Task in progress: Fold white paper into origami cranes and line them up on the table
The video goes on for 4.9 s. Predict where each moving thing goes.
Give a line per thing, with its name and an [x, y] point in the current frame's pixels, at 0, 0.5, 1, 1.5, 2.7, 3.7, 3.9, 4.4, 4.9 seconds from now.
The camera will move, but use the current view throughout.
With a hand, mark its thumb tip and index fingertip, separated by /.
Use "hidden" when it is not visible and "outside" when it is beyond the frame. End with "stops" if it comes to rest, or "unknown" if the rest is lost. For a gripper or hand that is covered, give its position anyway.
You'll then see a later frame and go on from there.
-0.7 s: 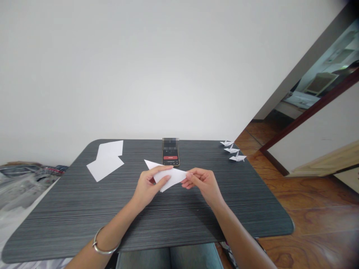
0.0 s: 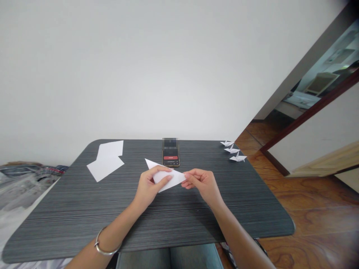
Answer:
left hand: [171, 176]/[171, 173] [168, 174]/[167, 171] [169, 174]/[168, 171] [168, 173]/[168, 171] [168, 174]/[167, 171] [166, 172]/[163, 167] [168, 173]/[167, 168] [171, 176]/[169, 171] [167, 172]/[165, 164]
right hand: [184, 174]/[181, 176] [184, 179]/[183, 177] [186, 176]/[183, 177] [189, 173]/[184, 179] [187, 176]/[185, 177] [189, 174]/[187, 178] [188, 177]/[186, 172] [187, 176]/[183, 179] [184, 177]/[184, 185]

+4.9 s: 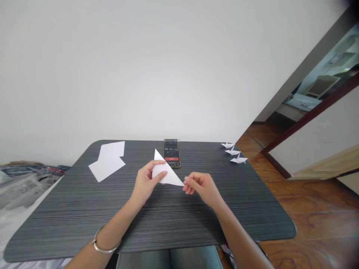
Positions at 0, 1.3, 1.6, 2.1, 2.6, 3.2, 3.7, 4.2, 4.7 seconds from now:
white origami paper sheet: [166, 173] [179, 198] stops
left hand: [168, 172]/[166, 164] [186, 253]/[188, 214] [194, 255]/[186, 211] [196, 253]/[185, 210] [196, 253]/[187, 209] [195, 254]/[185, 210] [193, 255]/[181, 208] [191, 257]/[183, 209] [190, 258]/[179, 208]
right hand: [184, 177]/[184, 186] [196, 200]/[198, 205] [196, 202]/[197, 207] [199, 223]/[188, 206] [192, 227]/[186, 207] [191, 230]/[184, 210] [187, 230]/[183, 208] stops

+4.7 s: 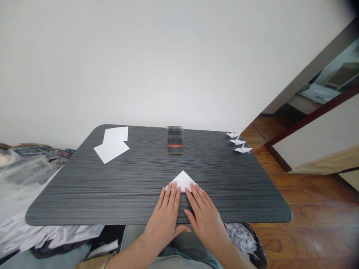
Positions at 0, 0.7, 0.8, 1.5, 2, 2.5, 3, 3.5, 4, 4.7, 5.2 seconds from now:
left hand: [190, 231]/[181, 190] [179, 228]/[168, 189] [178, 227]/[166, 189] [187, 231]/[185, 194] [190, 232]/[185, 193] [189, 232]/[186, 193] [188, 234]/[185, 193] [174, 231]/[170, 189] [173, 230]/[167, 190] [183, 229]/[181, 195] [185, 231]/[181, 195]
right hand: [187, 209]/[186, 190] [199, 210]/[200, 191] [200, 210]/[202, 191] [202, 211]/[203, 192] [189, 210]/[186, 191] [187, 210]/[184, 191] [188, 210]/[184, 191] [188, 210]/[185, 192] [188, 209]/[185, 192] [195, 210]/[191, 193] [209, 210]/[205, 194]

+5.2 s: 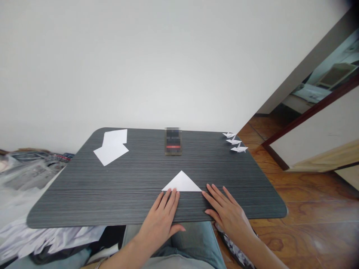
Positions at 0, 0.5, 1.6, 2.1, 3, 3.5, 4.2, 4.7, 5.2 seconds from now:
white origami paper sheet: [182, 183] [182, 183] [182, 185] [183, 184] [181, 188] [185, 173] [180, 153] [177, 156] [177, 157]
left hand: [184, 229]/[180, 194] [190, 232]/[183, 193] [175, 197]/[174, 181] [178, 190]/[179, 180] [178, 192]/[175, 187] [177, 180]/[176, 179] [176, 154]/[174, 136] [176, 158]/[176, 148] [174, 163]/[174, 146]
right hand: [207, 208]/[203, 193] [191, 213]/[188, 191] [204, 208]/[200, 193] [195, 191]/[193, 181] [191, 188]/[188, 183] [191, 175]/[195, 180] [187, 152]/[183, 150] [184, 158]/[190, 141] [181, 166]/[182, 148]

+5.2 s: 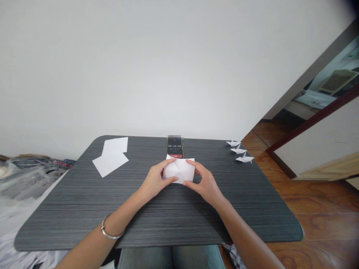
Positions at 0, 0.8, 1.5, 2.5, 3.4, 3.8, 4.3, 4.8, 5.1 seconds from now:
white origami paper sheet: [179, 171] [179, 172] [181, 174] [181, 174] [180, 176] [180, 175] [184, 179] [186, 169] [185, 175]
left hand: [177, 179]/[176, 159] [175, 175]/[176, 168] [176, 176]/[179, 172] [180, 179]/[180, 172] [178, 174]/[176, 177] [178, 173]/[177, 174] [179, 175]/[182, 167] [174, 167]/[169, 147] [174, 173]/[179, 161]
right hand: [184, 182]/[185, 162] [185, 178]/[185, 168] [186, 177]/[187, 167] [188, 176]/[188, 169] [188, 177]/[189, 163] [192, 172]/[192, 158] [195, 172]/[195, 174] [201, 171]/[202, 173] [189, 181]/[189, 173]

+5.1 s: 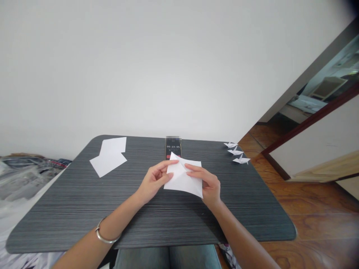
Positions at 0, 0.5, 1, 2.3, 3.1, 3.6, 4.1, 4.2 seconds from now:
white origami paper sheet: [183, 176] [184, 179] [183, 180] [177, 168] [179, 168] stops
left hand: [173, 173]/[177, 162] [176, 182]/[180, 173] [176, 181]/[181, 177] [176, 177]/[174, 179] [177, 172]/[177, 172] [177, 173]/[177, 170] [179, 176]/[178, 170] [179, 176]/[178, 170]
right hand: [188, 182]/[188, 174] [186, 185]/[184, 175] [186, 185]/[183, 179] [187, 176]/[185, 177] [188, 172]/[186, 176] [188, 172]/[188, 178] [190, 173]/[193, 181] [190, 173]/[193, 181]

